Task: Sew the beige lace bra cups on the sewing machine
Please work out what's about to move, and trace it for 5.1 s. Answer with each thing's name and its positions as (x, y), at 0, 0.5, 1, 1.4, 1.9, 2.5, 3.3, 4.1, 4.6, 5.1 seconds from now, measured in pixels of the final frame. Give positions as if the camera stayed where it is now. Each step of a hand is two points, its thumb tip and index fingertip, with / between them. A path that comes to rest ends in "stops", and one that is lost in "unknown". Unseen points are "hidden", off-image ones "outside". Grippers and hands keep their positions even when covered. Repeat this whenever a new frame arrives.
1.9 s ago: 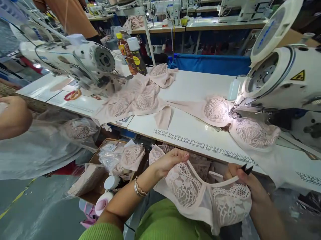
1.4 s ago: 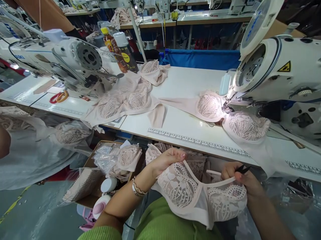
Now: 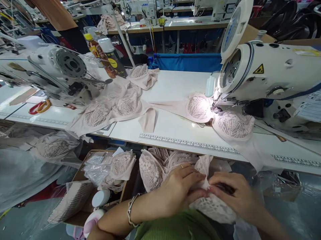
beige lace bra: (213, 197) (205, 191) (199, 179) (199, 177) (212, 194) (211, 188) (219, 187) (210, 188) (200, 182) (215, 192)
black thread snips: hidden (231, 194) (239, 180) (244, 174) (234, 185) (233, 184) hidden hidden hidden hidden
left hand: (208, 195)/(208, 179) (197, 180)/(196, 177) (181, 163)/(180, 163) (181, 162)/(180, 163) (215, 185)/(211, 190) (212, 176)/(206, 181) (214, 180)/(211, 175) (223, 168)/(220, 176) (217, 158)/(215, 165) (214, 209)/(214, 205)
right hand: (209, 184)/(213, 192) (221, 190)/(228, 200) (226, 171)/(231, 177) (228, 168)/(231, 175) (214, 180)/(217, 181) (218, 181)/(219, 178) (230, 169)/(238, 174) (222, 163)/(215, 165) (221, 186)/(221, 186) unknown

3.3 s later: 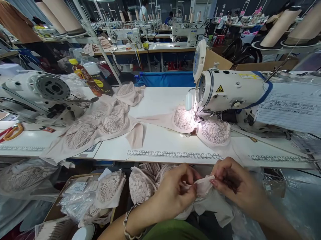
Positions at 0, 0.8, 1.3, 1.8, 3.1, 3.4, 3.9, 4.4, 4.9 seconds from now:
beige lace bra: (205, 195) (198, 198) (188, 194) (200, 202) (158, 176) stops
black thread snips: hidden hidden hidden hidden (211, 126) (208, 131) (207, 132) stops
left hand: (199, 189)/(195, 185) (205, 176)/(205, 184) (198, 166)/(199, 173) (197, 219)/(201, 215) (190, 127)/(189, 131) (190, 125)/(191, 128) (189, 124)/(190, 128) (189, 122)/(190, 126) (189, 123)/(190, 125)
right hand: (211, 176)/(218, 179) (204, 171)/(200, 173) (207, 194)/(209, 194) unknown

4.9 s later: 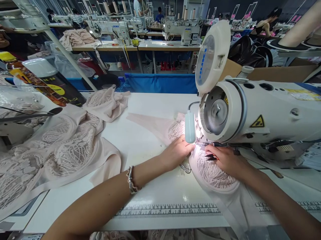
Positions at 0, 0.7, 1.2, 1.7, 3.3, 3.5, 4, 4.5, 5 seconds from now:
beige lace bra: (197, 155) (202, 158) (201, 158) (195, 156) (179, 136) (181, 138) (180, 138) (178, 137) (177, 137)
black thread snips: (211, 157) (214, 160) (212, 160) hidden (217, 169) stops
left hand: (189, 148)/(191, 151) (200, 168)/(199, 151) (193, 162)/(197, 149) (187, 148)/(192, 147) (189, 154)/(192, 161) (192, 159)/(193, 158) (191, 153)/(195, 154) (190, 154)/(188, 159) (197, 161)/(195, 163)

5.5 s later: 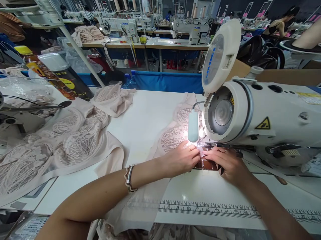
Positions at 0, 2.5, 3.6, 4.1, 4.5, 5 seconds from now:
beige lace bra: hidden (175, 183) (187, 198) (178, 195) (185, 200) (177, 195)
beige lace bra: (178, 133) (177, 123) stops
black thread snips: (221, 170) hidden hidden (193, 213) (213, 209) (180, 219)
left hand: (193, 158)/(198, 158) (130, 165)/(140, 152) (181, 209)/(166, 222) (182, 213)/(166, 229) (170, 215)/(180, 238) (170, 179)/(159, 198)
right hand: (211, 158)/(204, 157) outside unknown

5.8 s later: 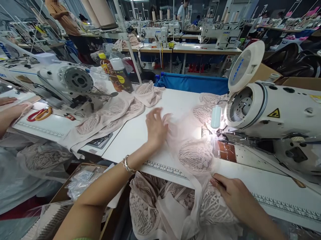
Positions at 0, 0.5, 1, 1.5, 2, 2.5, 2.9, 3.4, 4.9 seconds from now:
beige lace bra: (201, 177) (229, 173) (223, 175) (223, 174) (222, 174) (223, 174) (225, 176) (220, 166) (220, 158)
black thread snips: (219, 182) (234, 152) (225, 149) (221, 151) (219, 152) (218, 152) (225, 154) (219, 147) (228, 156)
left hand: (171, 127)/(170, 115) (220, 165)/(225, 158) (219, 161)/(213, 148) (219, 160)/(216, 147) (218, 159)/(218, 143) (217, 157)/(217, 141) (214, 159)/(219, 155) (209, 146)/(214, 150) (216, 158)/(213, 147)
right hand: (210, 177)/(215, 191) (235, 150)/(231, 149) (223, 148)/(225, 151) (225, 150)/(219, 145) (228, 152)/(217, 142) (228, 153)/(216, 141) (230, 153)/(221, 145) (227, 147)/(218, 144) (228, 155)/(216, 142)

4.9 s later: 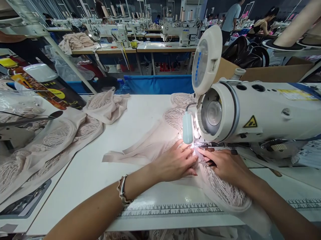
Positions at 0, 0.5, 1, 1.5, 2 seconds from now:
beige lace bra: (203, 170) (203, 166) (204, 166) (203, 167) (202, 163)
black thread snips: (211, 163) (211, 161) (213, 160) (219, 172) (213, 161)
left hand: (199, 175)/(194, 159) (199, 172)/(194, 155) (199, 170)/(195, 156) (201, 172)/(194, 159) (199, 166)/(193, 152)
right hand: (211, 161)/(196, 149) (211, 158)/(196, 150) (213, 157)/(206, 151) (228, 166)/(204, 158) (222, 159)/(199, 151)

